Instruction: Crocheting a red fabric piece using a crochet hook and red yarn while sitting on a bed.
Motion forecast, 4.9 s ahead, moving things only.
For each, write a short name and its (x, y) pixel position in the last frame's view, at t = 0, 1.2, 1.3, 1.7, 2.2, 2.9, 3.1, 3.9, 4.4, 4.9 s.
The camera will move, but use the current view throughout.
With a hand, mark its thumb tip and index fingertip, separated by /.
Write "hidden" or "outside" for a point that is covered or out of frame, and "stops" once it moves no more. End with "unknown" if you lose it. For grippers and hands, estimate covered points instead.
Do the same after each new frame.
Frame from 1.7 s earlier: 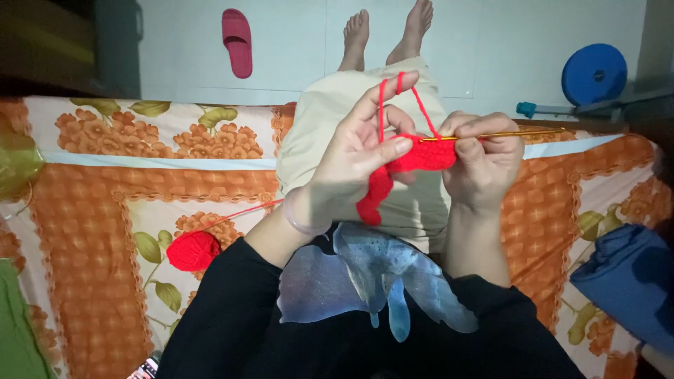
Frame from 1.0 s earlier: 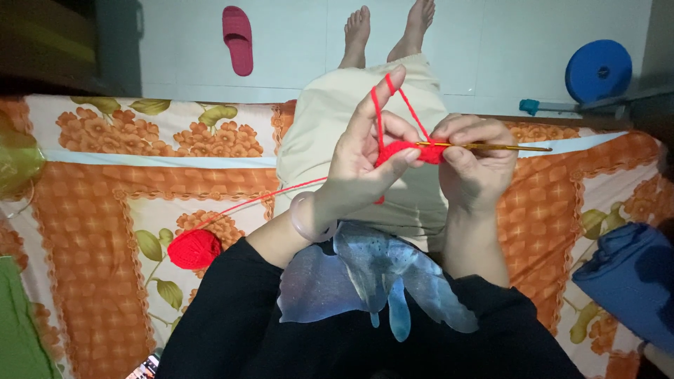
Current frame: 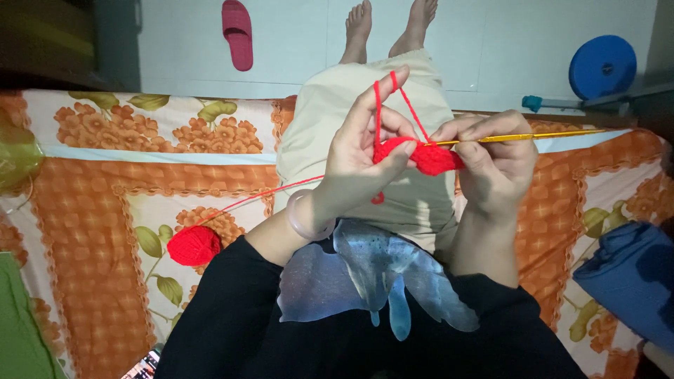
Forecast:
gold crochet hook: (516, 137) (467, 186) (462, 184) (477, 179) (492, 178) (488, 138) (482, 141) (465, 118) (483, 137) (510, 152)
red crocheted fabric piece: (419, 155) (413, 135) (413, 137) (414, 150) (418, 141) (418, 143) (419, 148) (428, 120) (417, 138) (416, 151)
left hand: (415, 144)/(397, 73) (414, 136)/(371, 73) (417, 135)/(374, 72) (419, 133)/(394, 71) (411, 132)/(383, 64) (421, 139)/(399, 70) (426, 145)/(406, 75) (429, 124)/(436, 109) (425, 137)/(390, 61) (419, 144)/(401, 74)
right hand: (465, 143)/(467, 134) (445, 149)/(447, 144) (450, 144)/(446, 141) (450, 153)/(449, 153) (471, 158)/(457, 156) (459, 141)/(466, 135) (449, 142)/(457, 136) (453, 115)/(457, 106) (456, 131)/(462, 130) (470, 146)/(469, 146)

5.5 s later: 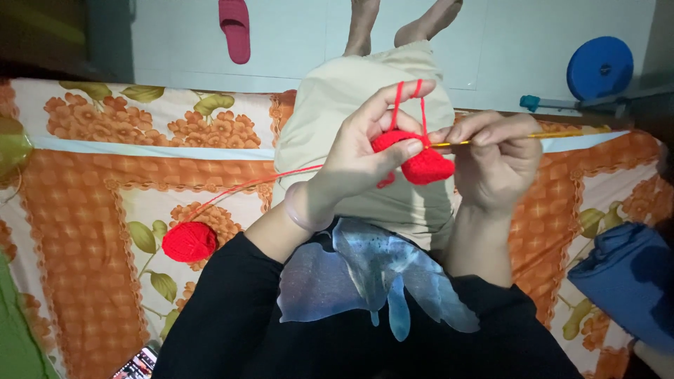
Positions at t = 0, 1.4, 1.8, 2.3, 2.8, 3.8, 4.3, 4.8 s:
gold crochet hook: (518, 137) (480, 125) (473, 122) (472, 124) (495, 122) (495, 174) (467, 172) (500, 173)
red crocheted fabric piece: (417, 158) (419, 149) (423, 146) (424, 149) (426, 158) (416, 143) (425, 145) (418, 141)
left hand: (420, 143)/(423, 86) (411, 134)/(414, 81) (413, 135)/(409, 79) (419, 145)/(409, 81) (416, 143)/(416, 91) (408, 137)/(405, 89) (422, 136)/(409, 78) (410, 126)/(407, 73)
right hand: (478, 143)/(480, 141) (464, 130)/(460, 129) (462, 130)/(458, 124) (460, 129)/(455, 127) (471, 130)/(464, 131) (457, 148)/(445, 147) (453, 150)/(450, 147) (465, 151)/(460, 152)

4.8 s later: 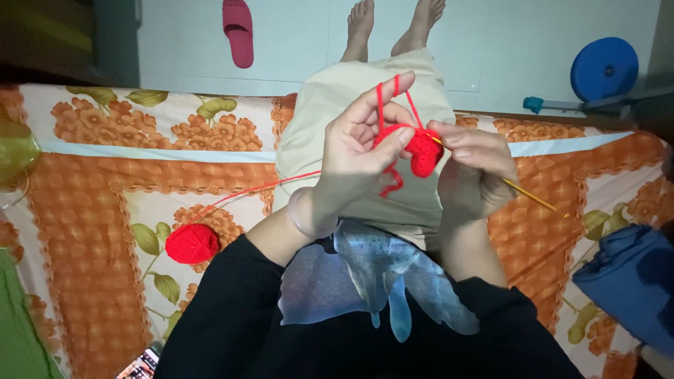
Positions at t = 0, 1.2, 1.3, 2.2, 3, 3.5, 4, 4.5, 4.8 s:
gold crochet hook: (498, 177) (496, 156) (488, 147) (512, 157) (528, 169) (483, 138) (477, 134) (471, 131) (477, 131)
red crocheted fabric piece: (417, 145) (430, 144) (444, 136) (422, 151) (406, 176) (421, 155) (427, 161) (431, 166) (436, 160)
left hand: (408, 131)/(406, 79) (437, 141)/(439, 113) (439, 143)/(447, 126) (427, 147)/(423, 105) (419, 157)/(438, 120) (431, 154)/(441, 123) (418, 149)/(425, 120) (417, 139)/(422, 88) (434, 172)/(422, 82)
right hand: (463, 155)/(459, 156) (463, 136)/(462, 128) (465, 130)/(467, 121) (479, 146)/(474, 145) (494, 158)/(479, 164) (471, 139)/(469, 141) (466, 136)/(461, 135) (466, 137)/(461, 134) (478, 131)/(472, 131)

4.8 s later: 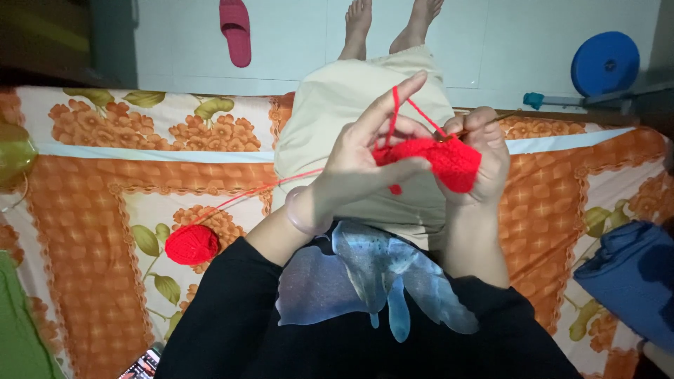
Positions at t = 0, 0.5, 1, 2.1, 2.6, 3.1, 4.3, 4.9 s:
gold crochet hook: (475, 127) (482, 136) (478, 133) (485, 140) (493, 131) (518, 137) (472, 145) (485, 134)
red crocheted fabric piece: (434, 158) (423, 152) (424, 150) (428, 151) (427, 154) (424, 151) (415, 151) (425, 155)
left hand: (432, 169)/(418, 79) (434, 144)/(427, 92) (425, 142)/(406, 66) (422, 147)/(399, 65) (422, 145)/(401, 67) (417, 146)/(398, 73) (422, 146)/(388, 64) (420, 143)/(396, 58)
right hand: (476, 128)/(470, 128) (466, 136)/(460, 133) (463, 134)/(455, 134) (469, 140)/(462, 140) (476, 134)/(471, 138) (483, 137)/(476, 137) (451, 145)/(443, 137) (462, 133)/(457, 138)

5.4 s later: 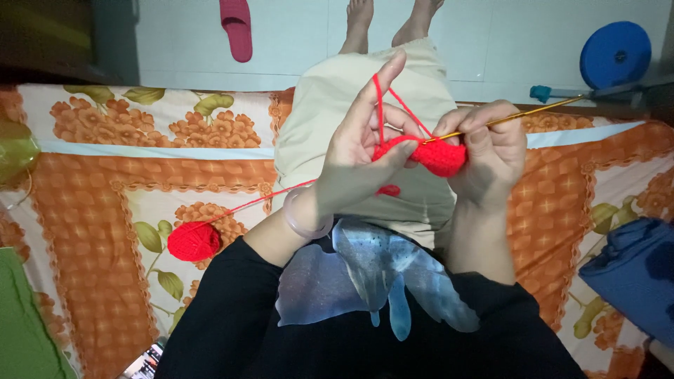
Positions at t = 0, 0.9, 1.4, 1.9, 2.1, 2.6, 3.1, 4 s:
gold crochet hook: (501, 120) (459, 172) (473, 158) (503, 156) (507, 151) (477, 125) (478, 142) (519, 123)
red crocheted fabric piece: (427, 154) (414, 138) (418, 147) (420, 148) (419, 148) (420, 143) (422, 146) (429, 141)
left hand: (417, 140)/(400, 59) (417, 141)/(373, 70) (413, 136)/(391, 57) (407, 134)/(387, 60) (407, 130)/(393, 63) (424, 141)/(397, 64) (427, 146)/(405, 77) (357, 143)/(398, 67)
right hand: (476, 125)/(468, 127) (441, 148)/(435, 138) (457, 156)/(451, 143) (474, 150)/(461, 146) (478, 149)/(464, 144) (460, 125)/(447, 122) (454, 136)/(446, 129) (498, 123)/(486, 122)

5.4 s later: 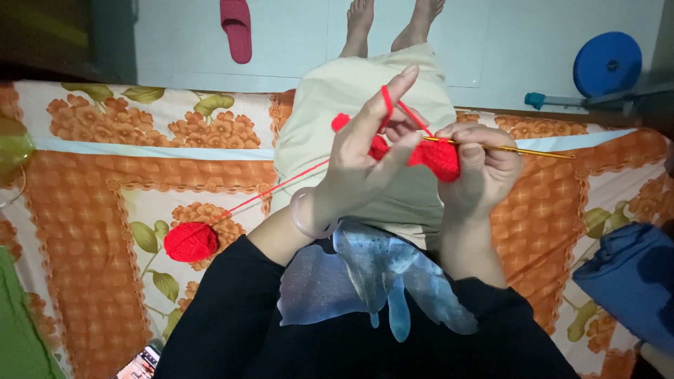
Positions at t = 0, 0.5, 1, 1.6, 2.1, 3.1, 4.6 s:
gold crochet hook: (497, 147) (497, 149) (480, 159) (487, 145) (517, 160) (479, 138) (509, 133)
red crocheted fabric piece: (423, 155) (433, 157) (431, 143) (431, 147) (427, 154) (422, 146) (429, 148)
left hand: (415, 132)/(411, 74) (435, 147)/(404, 56) (433, 139)/(374, 72) (440, 138)/(388, 40) (433, 146)/(402, 51) (425, 144)/(418, 65) (424, 133)/(409, 65)
right hand: (468, 144)/(460, 141) (473, 144)/(463, 138) (465, 139)/(466, 127) (469, 142)/(460, 132) (483, 149)/(470, 149) (465, 141)/(452, 131) (487, 132)/(475, 132)

